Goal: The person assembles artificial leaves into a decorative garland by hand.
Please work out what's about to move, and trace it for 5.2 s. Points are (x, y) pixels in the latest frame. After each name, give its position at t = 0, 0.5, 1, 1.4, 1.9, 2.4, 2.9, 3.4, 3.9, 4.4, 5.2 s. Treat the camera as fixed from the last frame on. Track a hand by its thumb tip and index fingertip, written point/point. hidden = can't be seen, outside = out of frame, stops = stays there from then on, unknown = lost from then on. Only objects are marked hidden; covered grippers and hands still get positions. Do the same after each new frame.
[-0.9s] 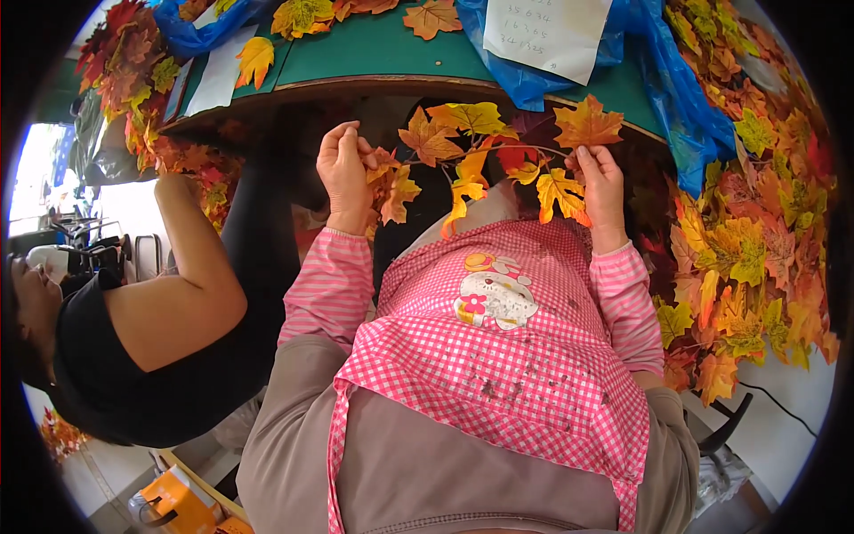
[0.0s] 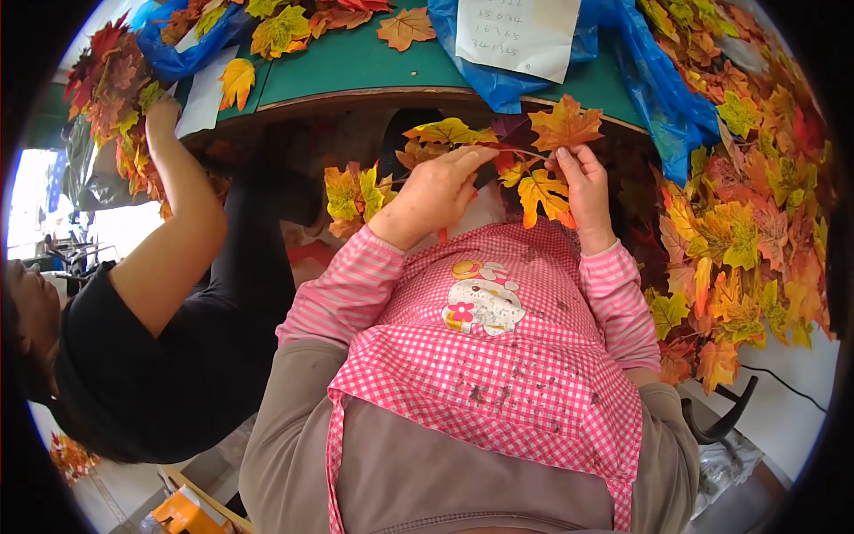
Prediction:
artificial autumn leaf branch: (447, 174) (446, 177) (428, 182) (437, 187) (437, 183) (432, 185) (428, 191) (436, 182) (432, 188) (429, 186) (430, 180)
orange maple leaf sprig: (566, 125) (566, 129) (537, 137) (533, 137) (537, 120) (517, 138) (649, 113) (719, 33) hidden hidden hidden
yellow-green maple leaf sprig: hidden hidden hidden hidden hidden hidden hidden hidden hidden (705, 7) (675, 77)
left hand: (471, 176)/(495, 155) (516, 165)/(522, 154) (509, 188)/(505, 180) (519, 181)/(518, 172) (509, 166)/(515, 160) (522, 179)/(521, 174) (484, 181)/(481, 179) (494, 168)/(498, 162) (505, 195)/(509, 196) (501, 193)/(505, 192) (516, 198)/(524, 191)
right hand: (562, 149)/(554, 148) (562, 152)/(554, 153) (539, 160)/(532, 157) (537, 161)/(531, 160) (549, 154)/(534, 157) (528, 162)/(531, 159) (637, 132)/(626, 132) (729, 50)/(732, 47) outside (708, 19)/(702, 9) (668, 29)/(660, 19)

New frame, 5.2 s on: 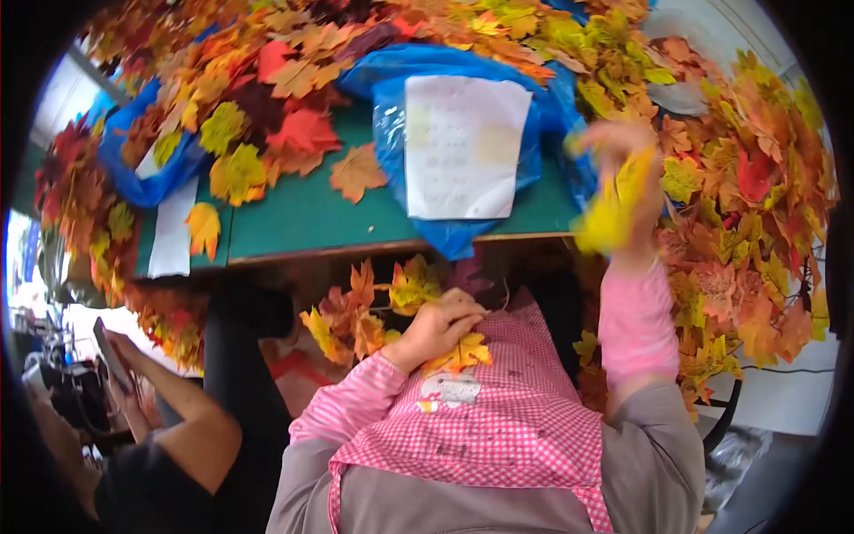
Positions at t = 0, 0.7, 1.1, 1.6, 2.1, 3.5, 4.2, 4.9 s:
yellow-green maple leaf sprig: (612, 203) (498, 353) (521, 313) (488, 315) (487, 315) (475, 326) (482, 320) (460, 331)
left hand: (476, 320)/(482, 312) (469, 339)/(478, 328) (464, 318)/(463, 308) (461, 300)/(463, 294) (463, 305)/(464, 297) (460, 317)/(458, 313) (463, 308)/(461, 304) (456, 300)/(459, 301)
right hand: (607, 152)/(599, 139) (491, 329)/(496, 325) (528, 281)/(529, 276) (487, 290)/(485, 286) (483, 291)/(481, 289) (473, 308)/(471, 303) (478, 299)/(475, 295) (472, 327)/(468, 314)

